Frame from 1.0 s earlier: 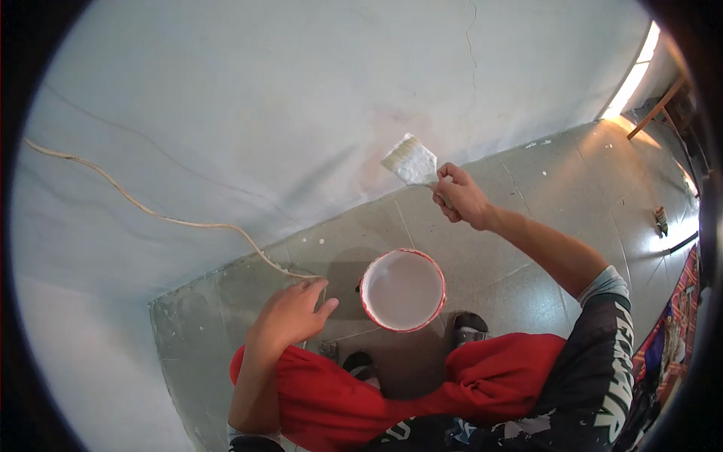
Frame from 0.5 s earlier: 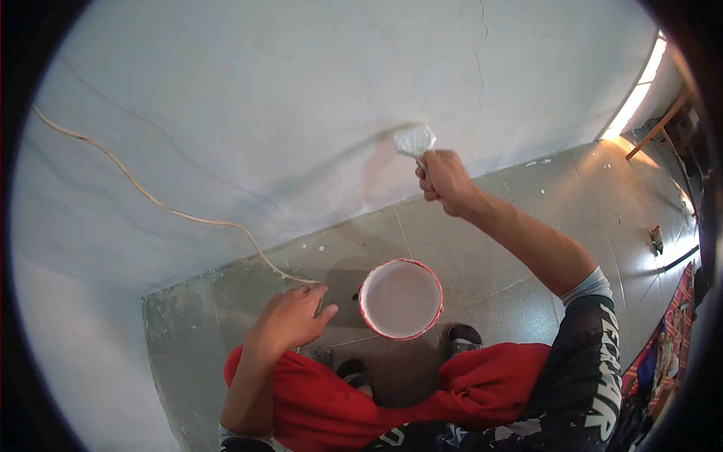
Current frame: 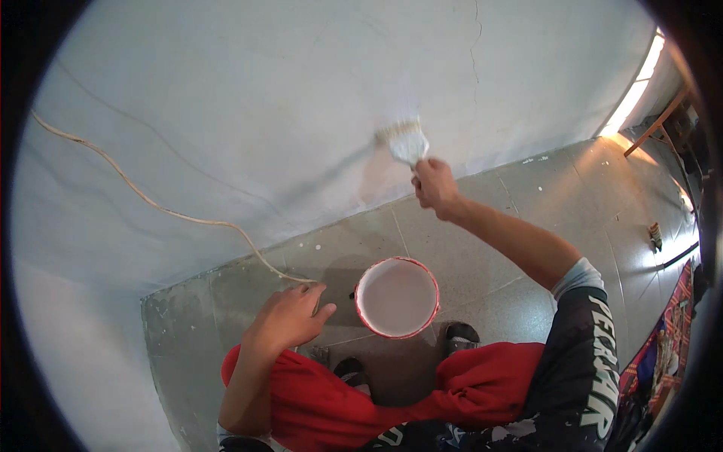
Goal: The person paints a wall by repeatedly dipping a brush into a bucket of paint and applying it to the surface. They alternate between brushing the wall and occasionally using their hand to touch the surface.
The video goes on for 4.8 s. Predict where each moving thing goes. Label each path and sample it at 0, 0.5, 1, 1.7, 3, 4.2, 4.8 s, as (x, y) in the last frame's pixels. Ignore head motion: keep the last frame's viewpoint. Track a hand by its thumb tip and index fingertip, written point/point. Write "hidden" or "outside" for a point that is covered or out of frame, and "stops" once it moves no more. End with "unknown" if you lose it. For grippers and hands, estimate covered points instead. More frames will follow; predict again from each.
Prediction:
white paint brush: (408, 146) (420, 131) (418, 154) (374, 84) (377, 180) (477, 39) (445, 119)
right hand: (416, 164)/(417, 172) (429, 143)/(431, 151) (426, 171)/(425, 178) (384, 118)/(381, 131) (380, 192)/(379, 202) (491, 67)/(482, 78) (452, 131)/(454, 138)

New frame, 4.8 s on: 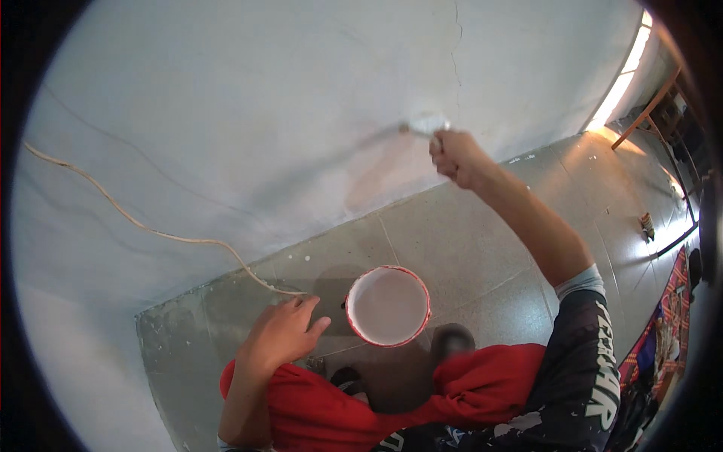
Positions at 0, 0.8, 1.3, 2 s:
white paint brush: (428, 125) (432, 200) (369, 267) (370, 310)
left hand: (324, 318)/(314, 297) (322, 320)/(310, 298) (314, 320)/(304, 298) (306, 333)/(296, 312)
right hand: (435, 137)/(438, 144) (435, 199)/(434, 207) (395, 244)/(408, 252) (389, 311)/(386, 310)

